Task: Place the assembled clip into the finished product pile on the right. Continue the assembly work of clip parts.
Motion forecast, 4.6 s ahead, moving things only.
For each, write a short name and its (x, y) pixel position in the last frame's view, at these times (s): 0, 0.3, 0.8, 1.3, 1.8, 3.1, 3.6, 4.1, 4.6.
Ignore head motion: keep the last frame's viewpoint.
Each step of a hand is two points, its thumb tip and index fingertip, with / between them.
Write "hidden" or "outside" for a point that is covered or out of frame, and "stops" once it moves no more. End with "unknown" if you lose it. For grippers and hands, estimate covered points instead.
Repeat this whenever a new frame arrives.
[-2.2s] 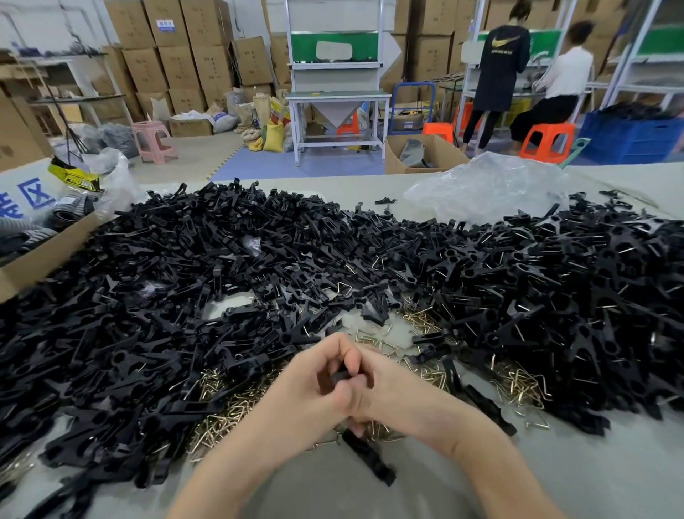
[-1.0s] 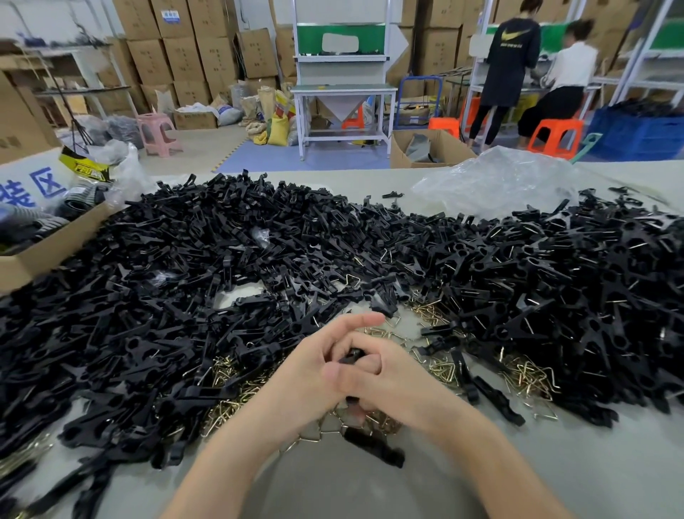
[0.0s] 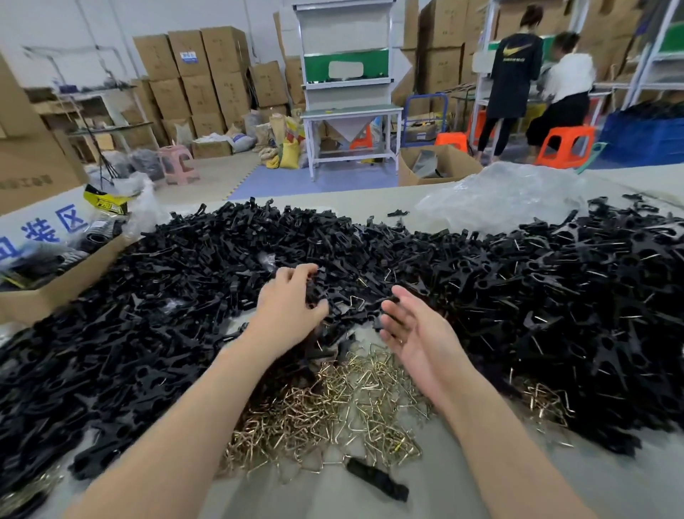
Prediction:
black plastic spring clip: hidden hidden hidden (367, 276) (386, 308) (384, 326) (375, 328) (368, 328) (373, 328)
left hand: (326, 299)/(316, 265) (344, 296)/(333, 245) (341, 283)/(333, 257) (353, 286)/(355, 263) (345, 309)/(333, 294) (295, 326)/(290, 309) (347, 333)/(357, 311) (352, 336)/(357, 326) (374, 349)/(369, 327)
right hand: (398, 296)/(389, 287) (396, 299)/(383, 287) (386, 304)/(373, 293) (367, 296)/(378, 273) (398, 302)/(388, 302) (379, 332)/(365, 320) (372, 337)/(362, 319) (365, 339)/(358, 319) (372, 337)/(363, 326)

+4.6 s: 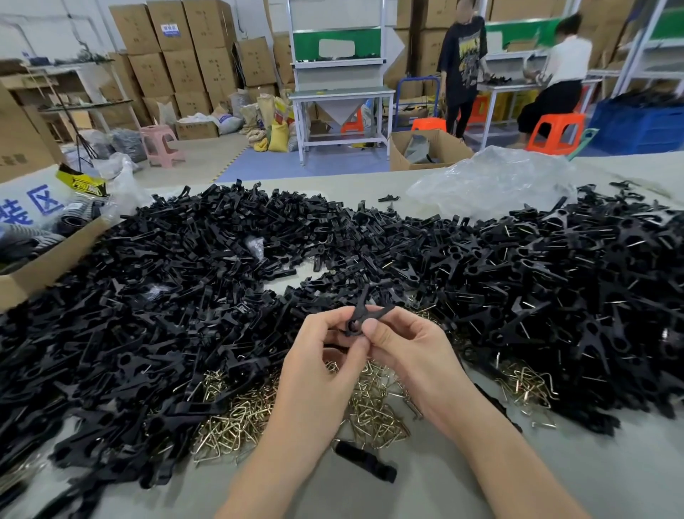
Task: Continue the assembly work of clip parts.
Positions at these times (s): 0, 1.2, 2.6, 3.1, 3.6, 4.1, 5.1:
black plastic spring clip: (363, 315) (341, 309) (368, 349) (378, 348) (386, 343) (377, 373) (359, 381)
brass wire spring: hidden (385, 317) (353, 350) hidden hidden hidden hidden
left hand: (364, 336)/(359, 314) (338, 330)/(336, 303) (352, 366)/(369, 341) (376, 359)/(391, 332) (367, 347)/(390, 321) (417, 404)/(406, 380) (385, 391)/(396, 333)
right hand: (362, 323)/(353, 312) (384, 322)/(381, 307) (385, 352)/(371, 326) (371, 342)/(344, 316) (366, 338)/(365, 363) (356, 363)/(363, 393) (319, 400)/(336, 398)

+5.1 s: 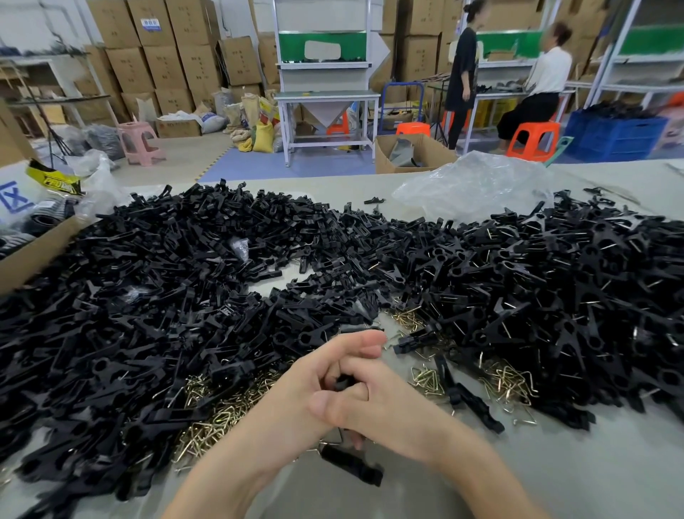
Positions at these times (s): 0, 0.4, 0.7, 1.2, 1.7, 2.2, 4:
black plastic spring clip: (345, 382) (346, 372) (341, 366) (340, 373) hidden hidden hidden
left hand: (371, 392)/(382, 333) (351, 397)/(363, 345) (337, 388)/(347, 357) (336, 394)/(349, 356) unknown
right hand: (305, 402)/(323, 399) (311, 412)/(330, 388) (311, 393)/(322, 375) (305, 395)/(320, 388) unknown

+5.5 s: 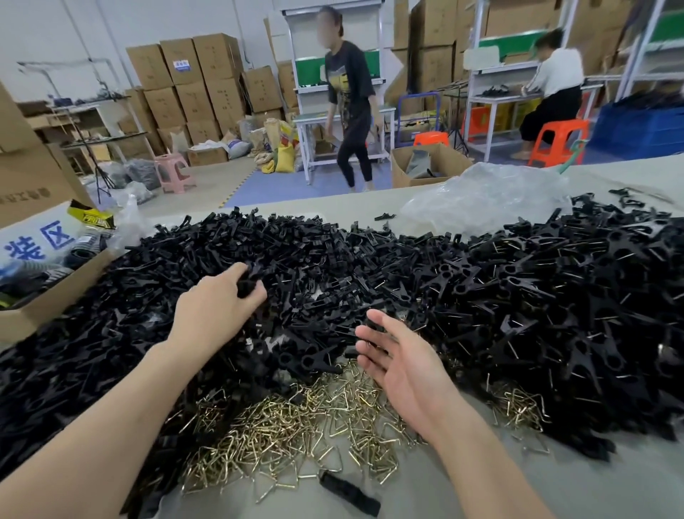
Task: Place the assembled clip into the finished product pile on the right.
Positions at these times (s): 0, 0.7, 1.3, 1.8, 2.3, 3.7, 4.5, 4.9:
black plastic spring clip: (247, 286) (338, 328) (354, 331) (379, 322) (372, 330) (338, 334) (348, 335) (353, 337)
left hand: (261, 282)/(244, 266) (341, 352)/(328, 336) (351, 361)/(339, 328) (303, 334)/(293, 303) (262, 325)/(240, 290) (330, 342)/(338, 327) (336, 349)/(334, 309) (328, 344)/(324, 305)
right hand: (377, 317)/(364, 312) (325, 341)/(324, 318) (345, 342)/(339, 319) (373, 325)/(365, 313) (358, 332)/(353, 331) (339, 348)/(331, 335) (343, 348)/(336, 326) (355, 333)/(346, 328)

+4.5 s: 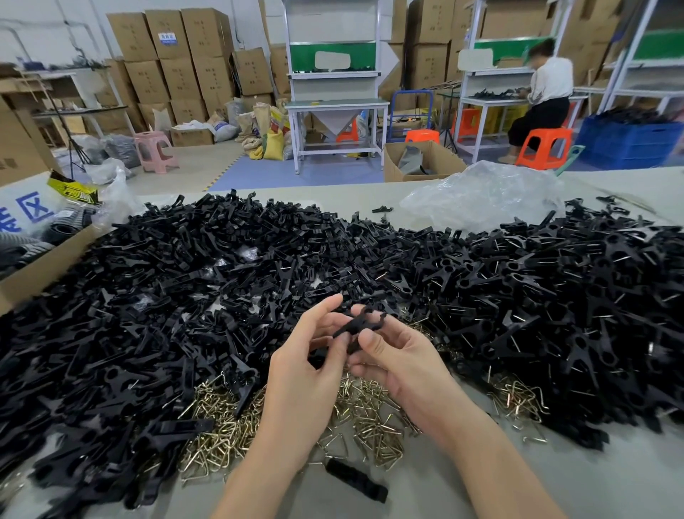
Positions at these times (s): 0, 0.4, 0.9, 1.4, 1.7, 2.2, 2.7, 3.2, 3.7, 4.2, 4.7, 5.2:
black plastic spring clip: (359, 323) (364, 325) (392, 310) (383, 312) (368, 319) (366, 316) (350, 328) (362, 340) (318, 351) (317, 352) (320, 350) (360, 349)
brass wire spring: hidden hidden hidden (355, 344) (349, 329) (339, 318) (337, 324) (339, 354) (342, 391) (340, 390) hidden hidden
left hand: (345, 337)/(348, 296) (337, 332)/(336, 292) (384, 382)/(378, 367) (341, 340)/(352, 338) (341, 335)/(349, 331) (329, 320)/(341, 312) (324, 317)/(332, 323) (367, 337)/(384, 347) (354, 328)/(355, 387) (356, 331)/(361, 382) (354, 331)/(350, 385) (349, 324)/(370, 383)
right hand: (355, 335)/(345, 314) (368, 321)/(356, 316) (409, 302)/(388, 299) (400, 304)/(381, 300) (387, 311)/(364, 308) (378, 317)/(366, 302) (358, 340)/(353, 317) (364, 329)/(336, 324) (350, 341)/(321, 319) (342, 345)/(315, 337) (335, 341)/(307, 331) (334, 358)/(325, 340)

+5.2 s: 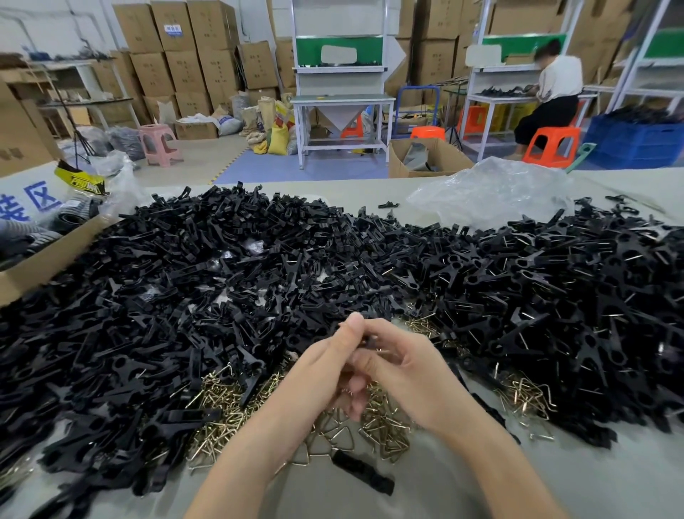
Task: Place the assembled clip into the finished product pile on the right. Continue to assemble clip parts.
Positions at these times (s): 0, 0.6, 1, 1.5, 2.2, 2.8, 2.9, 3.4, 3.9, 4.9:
black plastic clip pieces: hidden hidden (331, 288) (300, 275) (356, 334) (356, 330) (357, 332) (360, 320) (391, 326) (363, 323)
black plastic clip half: hidden hidden (376, 338) (356, 418) (356, 440) stops
left hand: (359, 317)/(378, 377) (352, 322)/(348, 298) (345, 294)/(329, 274) (322, 264)/(290, 283) (370, 345)/(360, 303) (367, 339)/(357, 290) (369, 344)/(359, 292) (368, 337)/(353, 290) (299, 293)/(295, 307) (351, 327)/(359, 319)
right hand: (343, 351)/(334, 333) (414, 293)/(389, 288) (400, 310)/(382, 301) (375, 322)/(362, 300) (367, 321)/(356, 314) (377, 312)/(365, 302) (380, 310)/(368, 300) (384, 311)/(377, 300) (391, 314)/(380, 295) (370, 327)/(369, 299)

